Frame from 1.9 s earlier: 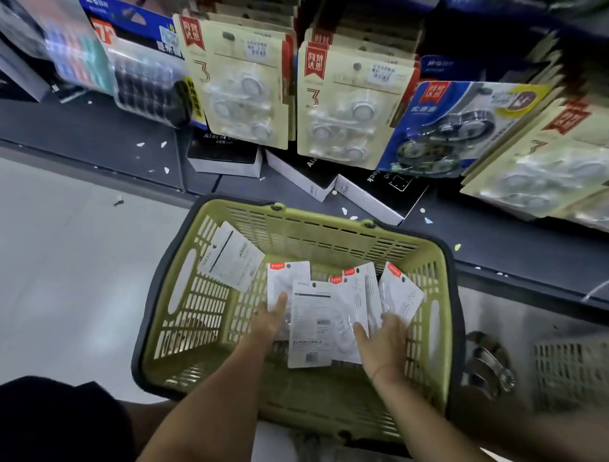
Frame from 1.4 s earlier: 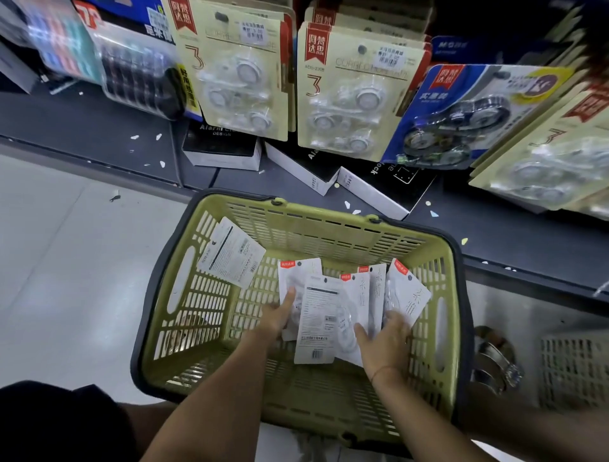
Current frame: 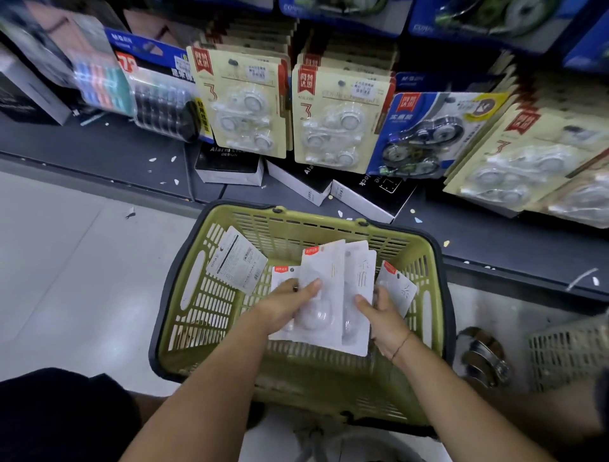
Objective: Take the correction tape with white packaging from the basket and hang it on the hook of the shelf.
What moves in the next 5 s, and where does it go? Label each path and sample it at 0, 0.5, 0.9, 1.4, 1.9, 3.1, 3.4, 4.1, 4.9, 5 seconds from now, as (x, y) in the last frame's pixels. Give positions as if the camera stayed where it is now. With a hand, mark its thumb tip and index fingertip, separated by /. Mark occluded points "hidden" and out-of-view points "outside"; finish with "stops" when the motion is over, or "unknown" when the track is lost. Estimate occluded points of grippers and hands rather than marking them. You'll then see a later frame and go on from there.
white correction tape pack: (320, 293) (395, 244) outside hidden hidden outside hidden hidden hidden hidden
white correction tape pack: (354, 301) (426, 234) outside hidden hidden hidden hidden hidden hidden hidden
white correction tape pack: (369, 286) (459, 205) outside hidden hidden hidden hidden hidden hidden hidden
left hand: (328, 275)/(315, 287) (420, 238)/(332, 178) outside unknown
right hand: (352, 294)/(355, 286) (466, 210)/(470, 188) outside unknown

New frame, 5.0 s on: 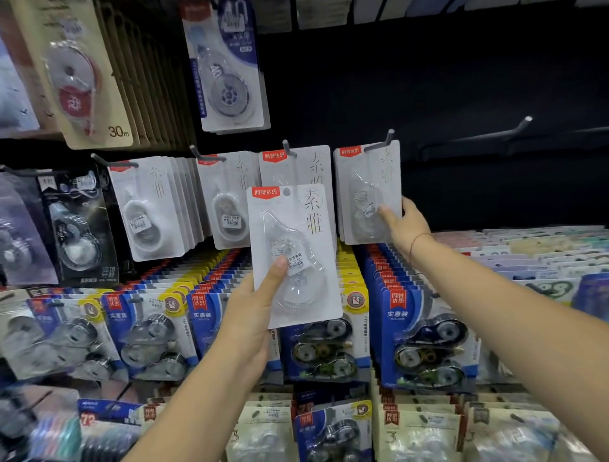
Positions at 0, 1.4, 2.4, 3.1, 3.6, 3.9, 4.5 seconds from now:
white correction tape pack: (295, 255) (374, 195) hidden hidden hidden hidden hidden
left hand: (286, 255)/(289, 249) (350, 305)/(336, 277) outside outside outside outside outside
right hand: (379, 204)/(395, 197) (388, 208)/(389, 203) outside outside outside outside outside

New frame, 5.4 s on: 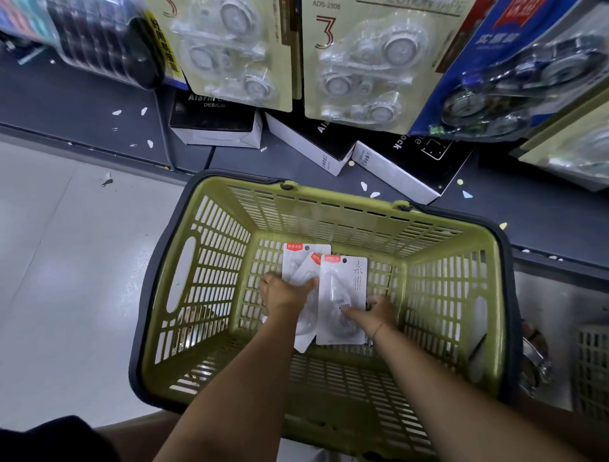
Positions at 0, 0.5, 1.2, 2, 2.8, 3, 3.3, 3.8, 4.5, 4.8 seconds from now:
white correction tape pack: (303, 303) (306, 297) (306, 316) hidden hidden hidden hidden hidden hidden hidden
white correction tape pack: (297, 262) (305, 259) (299, 305) hidden hidden hidden hidden hidden hidden hidden
left hand: (317, 277)/(276, 274) (316, 281)/(291, 273) (334, 306)/(318, 302) unknown
right hand: (338, 307)/(361, 302) (327, 309)/(352, 303) (333, 306)/(346, 299) unknown

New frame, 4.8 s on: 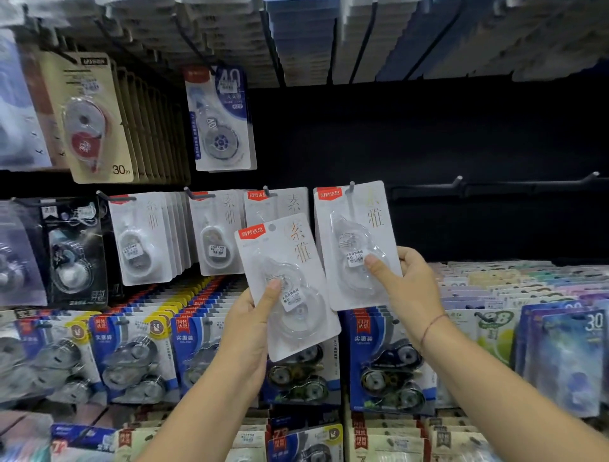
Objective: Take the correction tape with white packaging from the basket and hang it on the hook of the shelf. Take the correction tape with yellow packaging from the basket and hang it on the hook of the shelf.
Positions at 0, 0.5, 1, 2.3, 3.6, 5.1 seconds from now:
white correction tape pack: (357, 246) (346, 233) hidden hidden hidden hidden
white correction tape pack: (288, 287) (264, 302) (348, 242) (346, 235) hidden hidden
left hand: (280, 280)/(287, 273) (255, 295)/(261, 287) (313, 274)/(319, 270) (339, 343)/(325, 311) outside outside
right hand: (368, 252)/(377, 249) (353, 255)/(377, 245) (362, 258)/(365, 250) (382, 275)/(400, 262) outside outside

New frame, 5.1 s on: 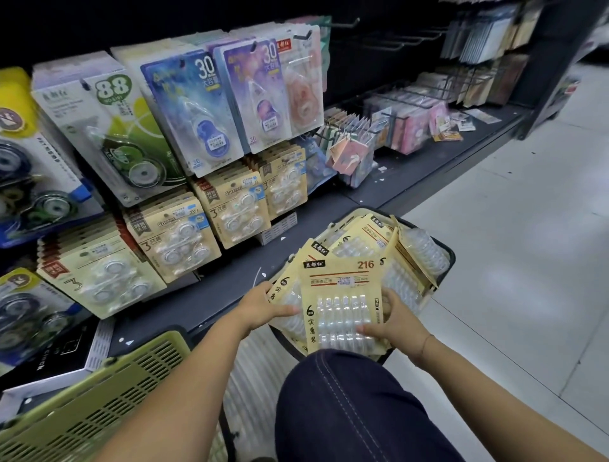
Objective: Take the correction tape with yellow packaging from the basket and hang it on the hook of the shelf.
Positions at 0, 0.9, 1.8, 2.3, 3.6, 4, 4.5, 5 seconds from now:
yellow correction tape six-pack: (293, 297) (242, 137) (8, 9) (10, 4) (29, 19) (16, 50) outside (19, 28)
yellow correction tape six-pack: (343, 307) (337, 116) outside outside outside stops
left hand: (299, 312)/(286, 297) (257, 124)/(239, 126) outside outside outside outside outside outside
right hand: (354, 329)/(367, 289) (380, 98)/(363, 88) outside outside outside outside outside outside

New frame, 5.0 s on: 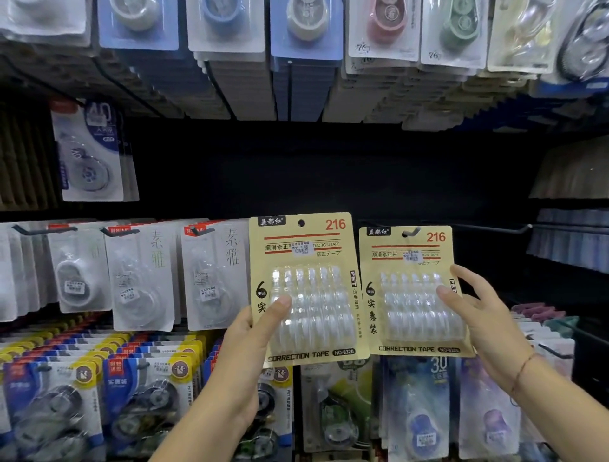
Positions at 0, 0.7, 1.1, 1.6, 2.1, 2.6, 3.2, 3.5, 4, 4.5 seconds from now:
yellow correction tape six-pack: (308, 290) (300, 276) (292, 261) (287, 252) (286, 251) (286, 251) hidden hidden hidden hidden
yellow correction tape six-pack: (415, 291) (387, 274) (369, 260) (362, 256) (354, 257) (354, 257) hidden hidden hidden hidden
left hand: (291, 290)/(286, 283) (306, 272)/(287, 278) (289, 256)/(266, 258) (293, 273)/(272, 277) (389, 420)/(384, 390) outside outside outside outside outside
right hand: (438, 283)/(446, 261) (405, 267)/(415, 248) (382, 253)/(392, 240) (375, 261)/(390, 244) (451, 356)/(453, 321) outside outside outside outside outside

